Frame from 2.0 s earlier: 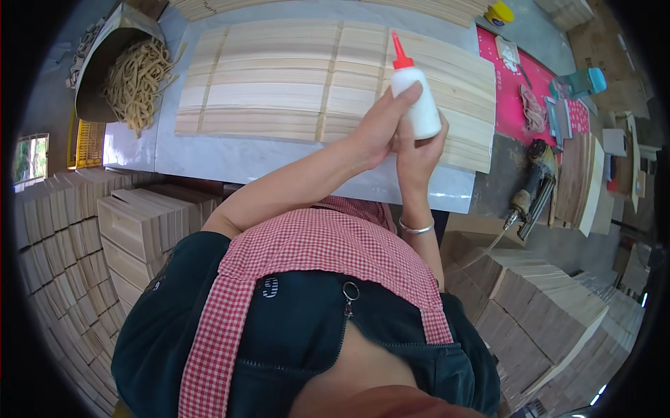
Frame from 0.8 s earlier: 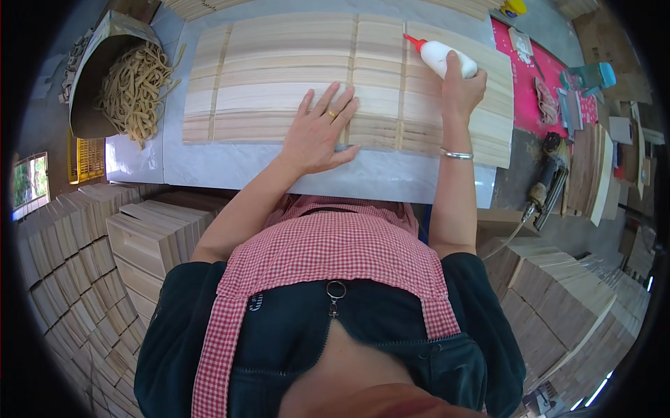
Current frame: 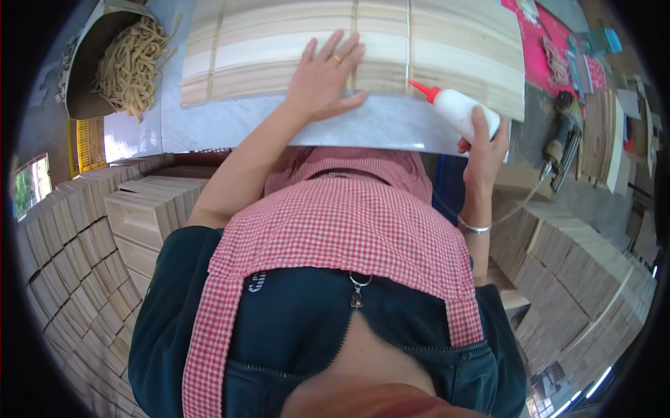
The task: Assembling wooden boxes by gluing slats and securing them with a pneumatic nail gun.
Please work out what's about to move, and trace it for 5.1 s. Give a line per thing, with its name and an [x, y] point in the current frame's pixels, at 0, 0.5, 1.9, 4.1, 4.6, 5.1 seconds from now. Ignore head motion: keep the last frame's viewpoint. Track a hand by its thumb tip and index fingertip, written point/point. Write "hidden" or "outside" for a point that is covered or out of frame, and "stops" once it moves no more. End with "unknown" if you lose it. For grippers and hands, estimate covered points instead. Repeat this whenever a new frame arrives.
white glue bottle with red nozzle: [462, 111] outside [382, 41] [272, 57] [547, 43] [541, 35]
left hand: [364, 89]/[361, 44] [324, 99]/[315, 48] [318, 93]/[301, 53] [308, 114]/[291, 86] [293, 102]/[286, 69] [287, 99]/[285, 69]
right hand: [473, 108]/[480, 112] outside [380, 33]/[396, 34] [281, 52]/[305, 41] [543, 45]/[557, 55] [454, 105]/[463, 67]

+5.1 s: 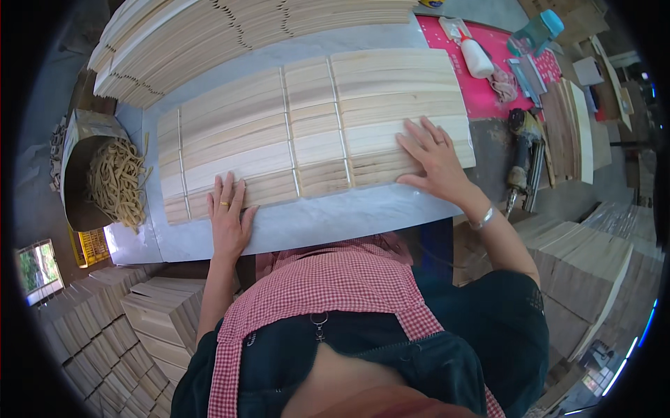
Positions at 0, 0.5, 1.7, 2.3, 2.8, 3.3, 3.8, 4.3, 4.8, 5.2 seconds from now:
batch of grooved wooden slats: [309, 125] [307, 99] [264, 163] stops
wooden slat box frame: hidden hidden [302, 147] [303, 177] [303, 177] [299, 184] [296, 186] [287, 195] [291, 195] [296, 185]
tan rubber band: hidden hidden hidden hidden hidden hidden hidden hidden [147, 167] [244, 145]
left hand: [253, 206]/[243, 181] [256, 182]/[242, 155] [238, 186]/[234, 159] [248, 177]/[239, 157] [253, 175]/[247, 163] [266, 217]/[238, 171] [261, 221]/[241, 177] [275, 219]/[248, 176] [284, 225]/[258, 177] [272, 227]/[252, 178]
right hand: [402, 173]/[401, 132] [399, 150]/[400, 123] [387, 148]/[384, 142] [337, 193]/[338, 184] [336, 194]/[340, 186] [303, 213]/[309, 197] [258, 229]/[252, 223] [185, 196]/[175, 192] [157, 162]/[157, 153] [248, 113]/[250, 109]

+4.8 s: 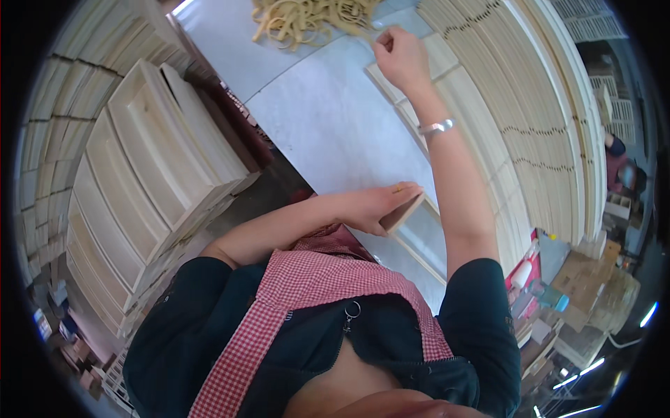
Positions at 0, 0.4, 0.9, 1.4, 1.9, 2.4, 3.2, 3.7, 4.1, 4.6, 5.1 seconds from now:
wooden slat box frame: [424, 235] [434, 235] [430, 235] [437, 236] [428, 229] [431, 233] [427, 235] [431, 232] [431, 256] [428, 241] [425, 243]
tan rubber band: [365, 34] [455, 180] [426, 187] [428, 206] [425, 268] hidden hidden hidden [452, 242] hidden hidden
left hand: [383, 233]/[420, 193] [379, 227]/[413, 185] [379, 223]/[416, 169] [380, 214]/[414, 175] [369, 211]/[411, 168] [378, 208]/[401, 181] [372, 198]/[375, 197] [381, 192]/[383, 192] [393, 185]/[380, 194] [380, 214]/[381, 201] [370, 220]/[382, 197]
right hand: [381, 51]/[388, 48] [489, 186]/[491, 185] [416, 189]/[419, 185] [385, 233]/[394, 232] [460, 295]/[468, 288] [454, 279]/[467, 261] [452, 278]/[467, 259] [452, 276]/[471, 262] [486, 284]/[490, 274] [465, 282]/[456, 275] [447, 289]/[447, 280]

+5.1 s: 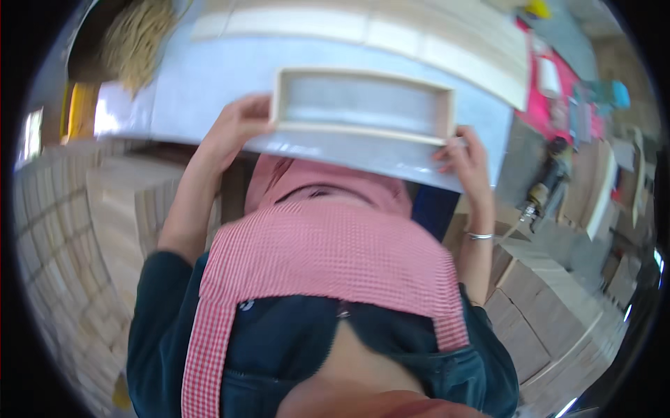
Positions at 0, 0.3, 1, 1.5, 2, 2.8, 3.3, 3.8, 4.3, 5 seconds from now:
white glue bottle with red nozzle: [548, 76] [548, 76] [563, 84] [384, 118] [357, 116] [363, 71] [428, 88] [483, 114] [505, 127] [505, 173]
left hand: [274, 127]/[280, 101] [260, 118]/[266, 102] [256, 118]/[263, 120] [237, 124]/[242, 131] [223, 130]/[224, 143] [222, 120]/[235, 118] [232, 117]/[236, 112] [223, 113]/[233, 110] [229, 112]/[235, 108] [234, 114]/[235, 110]
right hand: [448, 141]/[445, 132] [497, 106]/[505, 97] [566, 85]/[570, 94] [391, 130]/[415, 99] [348, 129]/[374, 93] [353, 76]/[384, 54] [425, 88]/[456, 78] [484, 114]/[507, 114] [507, 127]/[526, 129] [511, 173]/[526, 172]

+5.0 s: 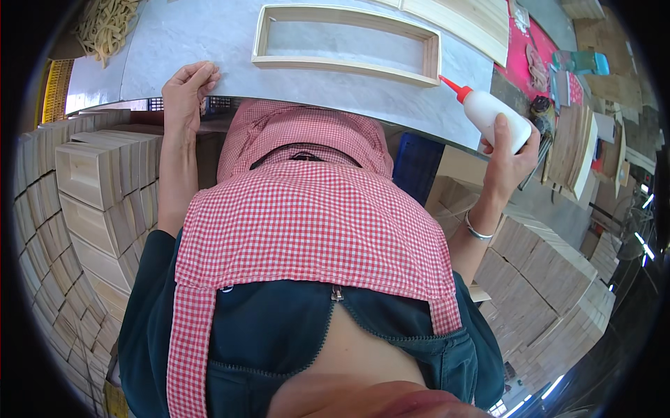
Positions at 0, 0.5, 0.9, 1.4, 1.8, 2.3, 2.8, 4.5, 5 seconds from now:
white glue bottle with red nozzle: [494, 118] [374, 76] [341, 63] [430, 94] [479, 122] [489, 114] [544, 54] [531, 53] [531, 53]
thin rectangular wooden panel: hidden hidden hidden hidden hidden hidden hidden [568, 303] [598, 316]
left hand: [208, 67]/[209, 64] [198, 64]/[200, 71] [194, 65]/[202, 73] [189, 65]/[202, 74] [190, 63]/[203, 76] [191, 70]/[199, 73] [175, 72]/[185, 80] [177, 45]/[178, 50] [173, 51]/[167, 45]
right hand: [502, 114]/[515, 118] [384, 73]/[402, 60] [340, 62]/[371, 43] [437, 90]/[460, 83] [487, 119]/[502, 120] [500, 117]/[511, 120] [535, 54]/[548, 69] [593, 274]/[584, 290] [614, 276]/[623, 275]

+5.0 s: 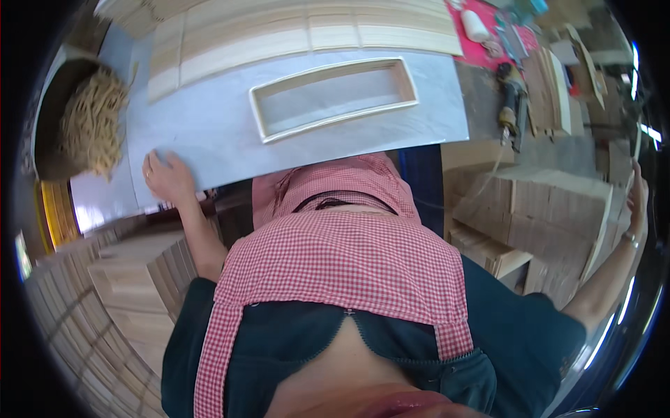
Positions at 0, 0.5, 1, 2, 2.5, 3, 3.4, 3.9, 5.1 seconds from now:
thin rectangular wooden panel: [628, 214] [319, 92] [313, 98] [329, 99] [333, 101] [332, 98] [320, 106] [331, 100] [333, 102]
left hand: [167, 155]/[158, 151] [260, 157]/[245, 146] [268, 143]/[258, 140] [257, 148]/[249, 146] [252, 153]/[241, 146] [245, 157]/[236, 153] [239, 165]/[232, 161] [237, 143]/[230, 139] [388, 108]/[372, 78]
right hand: [625, 174]/[633, 167] [391, 105]/[361, 57] [379, 100]/[349, 59] [425, 90]/[424, 81] [415, 103]/[416, 101] [409, 79]/[405, 81] [378, 70]/[372, 63] [397, 66]/[398, 68] [415, 108]/[416, 107]

